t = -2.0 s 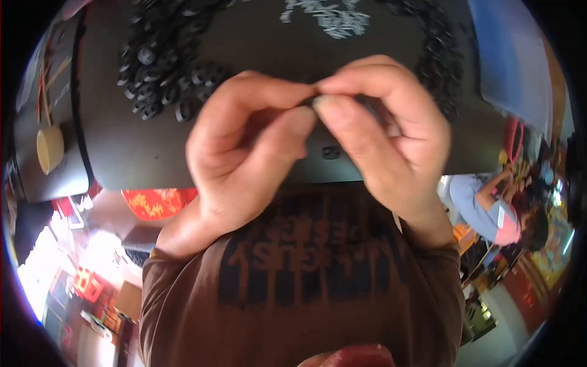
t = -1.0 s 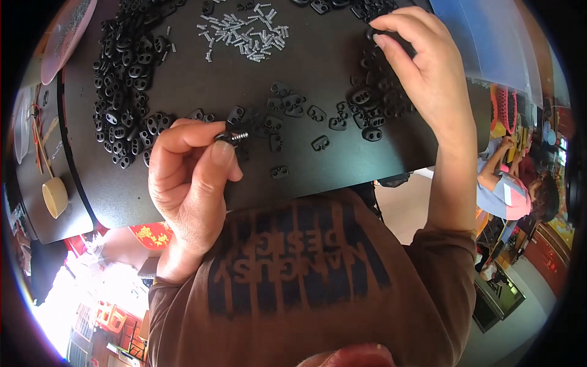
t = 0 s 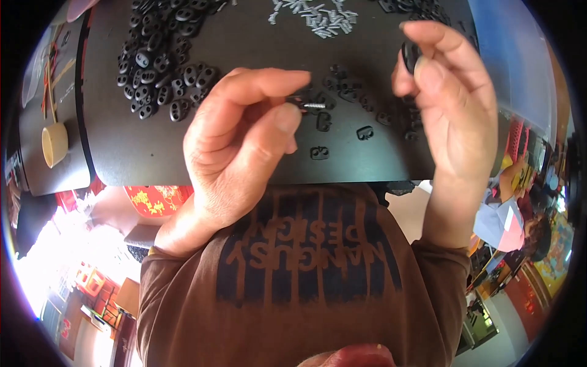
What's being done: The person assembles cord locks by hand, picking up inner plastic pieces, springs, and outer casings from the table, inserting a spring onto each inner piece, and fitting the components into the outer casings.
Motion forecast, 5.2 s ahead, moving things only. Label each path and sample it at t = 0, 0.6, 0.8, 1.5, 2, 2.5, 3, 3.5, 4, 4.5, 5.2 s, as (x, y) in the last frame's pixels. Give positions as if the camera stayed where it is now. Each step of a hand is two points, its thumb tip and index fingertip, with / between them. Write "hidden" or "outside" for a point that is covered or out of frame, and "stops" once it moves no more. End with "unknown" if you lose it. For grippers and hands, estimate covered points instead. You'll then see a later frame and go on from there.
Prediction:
black inner cord lock piece: (295, 101) (287, 105) (289, 101) (292, 101) (297, 107) (306, 110) (299, 105) (291, 102) (300, 108) (308, 115) hidden
small metal spring: (315, 106) (304, 105) (306, 101) (303, 100) (311, 90) (313, 93) (315, 95) (307, 91) hidden hidden hidden
black oval cord lock casing: (411, 58) (329, 96) (327, 92) (319, 93) (314, 93) (314, 90) (311, 90) (302, 88) (310, 94) (317, 100) (324, 110)
left hand: (286, 115)/(296, 82) (279, 110)/(289, 89) (277, 108)/(286, 88) (282, 109)/(289, 87) (285, 120)/(292, 74) (293, 129)/(292, 64) (284, 121)/(287, 70) (278, 116)/(282, 67) (292, 129)/(288, 63) (304, 142)/(307, 73) (310, 153)/(312, 100)
right hand: (433, 66)/(405, 22) (346, 109)/(325, 66) (342, 107)/(326, 63) (327, 118)/(323, 70) (327, 115)/(313, 70) (314, 127)/(309, 57) (328, 109)/(307, 69) (322, 104)/(309, 70) (332, 112)/(318, 78) (328, 134)/(321, 73) (333, 133)/(321, 85)

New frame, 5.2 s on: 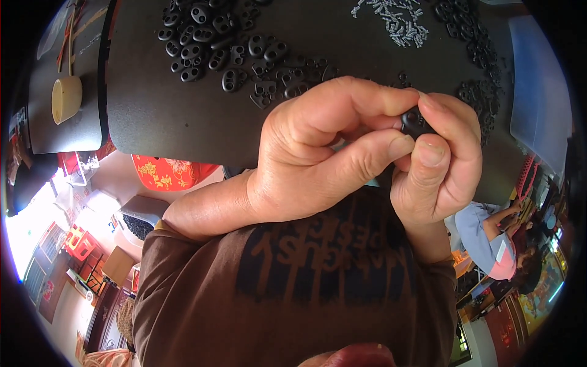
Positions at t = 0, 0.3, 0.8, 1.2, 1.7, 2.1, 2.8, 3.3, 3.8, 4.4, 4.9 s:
left hand: (389, 158)/(405, 109) (397, 154)/(409, 103) (402, 166)/(409, 112) (404, 155)/(406, 114) (399, 154)/(409, 101) (391, 145)/(399, 104) (400, 153)/(413, 129) (453, 128)/(467, 127) (458, 105)/(464, 99) (456, 107)/(460, 100) (457, 137)/(468, 113)
right hand: (426, 147)/(416, 97) (419, 133)/(423, 99) (436, 146)/(420, 101) (432, 136)/(419, 102) (430, 138)/(431, 97) (420, 132)/(433, 113) unknown

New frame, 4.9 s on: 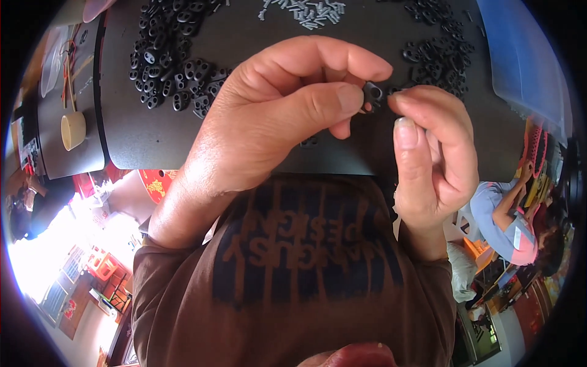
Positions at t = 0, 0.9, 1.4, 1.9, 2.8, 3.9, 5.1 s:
black inner cord lock piece: (372, 95) (316, 112) (293, 102) (295, 101) (283, 86) (278, 80) (250, 65)
small metal spring: hidden hidden hidden outside outside (290, 79) (265, 65)
left hand: (353, 95)/(374, 67) (295, 123)/(307, 96) (286, 112)/(285, 92) (285, 113)/(286, 92) (277, 103)/(276, 79) (269, 89)/(277, 63) (236, 74)/(251, 48)
right hand: (409, 126)/(409, 103) (327, 127)/(333, 108) (351, 39)/(352, 22) outside (327, 1)/outside (307, 82)/(304, 60) (427, 98)/(429, 85)

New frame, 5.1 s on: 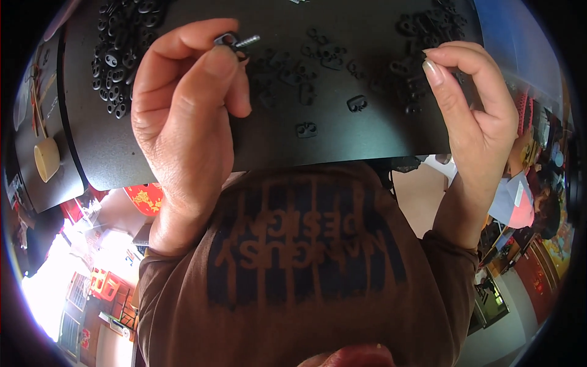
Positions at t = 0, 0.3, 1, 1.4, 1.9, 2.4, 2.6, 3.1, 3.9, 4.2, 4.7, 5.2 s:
black inner cord lock piece: (228, 44) (226, 43) (234, 53) (255, 61) (252, 58) (248, 58) (246, 59) (241, 58) (240, 62) (248, 60) (247, 61) (275, 69)
small metal spring: (248, 41) (243, 42) (252, 52) (278, 63) (270, 58) (263, 55) (262, 56) (256, 57) (252, 62) (257, 56) (266, 46) (285, 46)
black oval cord lock casing: (400, 68) (400, 68) (397, 64) (396, 46) (299, 38) (286, 37) (270, 43) (261, 41) (255, 50) (255, 51) (252, 50) (263, 47)
left hand: (212, 56)/(228, 24) (213, 53)/(223, 24) (223, 63)/(231, 34) (242, 70)/(253, 42) (233, 61)/(245, 39) (229, 61)/(243, 41) (227, 65)/(238, 41) (223, 65)/(237, 43) (223, 68)/(237, 46) (231, 74)/(241, 49) (241, 78)/(248, 29) (255, 85)/(256, 15)
right hand: (435, 71)/(436, 57) (470, 74)/(472, 66) (407, 74)/(414, 60) (402, 62)/(409, 47) (338, 15)/(308, 16) (328, 22)/(311, 11) (314, 36)/(301, 13) (297, 45)/(298, 13) (298, 57)/(296, 25) (292, 63)/(296, 28) (297, 65)/(284, 27) (296, 93)/(280, 19)

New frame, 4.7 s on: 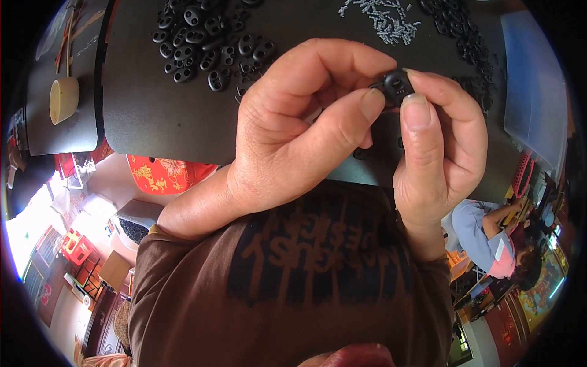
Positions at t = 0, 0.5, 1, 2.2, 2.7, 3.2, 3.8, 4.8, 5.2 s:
black inner cord lock piece: (379, 89) (403, 107) (402, 120) (413, 130) (387, 102) (390, 107) (398, 110) (411, 112) hidden
small metal spring: (399, 86) (413, 93) hidden (418, 116) (410, 109) (403, 103) (406, 94) hidden hidden
black oval cord lock casing: (398, 87) (405, 90) (407, 103) (408, 112) (400, 98) (400, 99) (404, 93) (411, 94) (411, 99)
left hand: (373, 101)/(385, 63) (389, 114)/(395, 56) (383, 121)/(393, 70) (389, 135)/(404, 78) (374, 115)/(386, 71) (374, 117)/(390, 73) (382, 111)/(394, 63) (394, 132)/(400, 77) (394, 140)/(400, 82)
right hand: (416, 110)/(417, 80) (402, 128)/(419, 73) (416, 127)/(427, 87) (402, 146)/(419, 96) (418, 118)/(423, 95) (407, 128)/(422, 95) (395, 133)/(419, 85) (418, 142)/(425, 79) (417, 147)/(426, 84)

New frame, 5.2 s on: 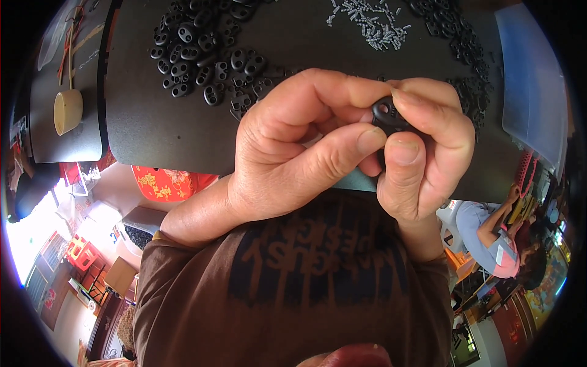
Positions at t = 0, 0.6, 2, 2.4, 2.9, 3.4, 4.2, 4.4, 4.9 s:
small metal spring: hidden hidden hidden hidden hidden hidden (428, 30) (428, 31) (408, 33)
left hand: (372, 155)/(379, 96) (370, 156)/(384, 104) (355, 143)/(373, 125) (335, 147)/(357, 137) (339, 139)/(359, 129) (384, 96)/(408, 80) (380, 84)/(390, 77) (385, 81)/(390, 75) (382, 88)/(382, 79)
right hand: (395, 161)/(405, 97) (385, 141)/(400, 109) unknown

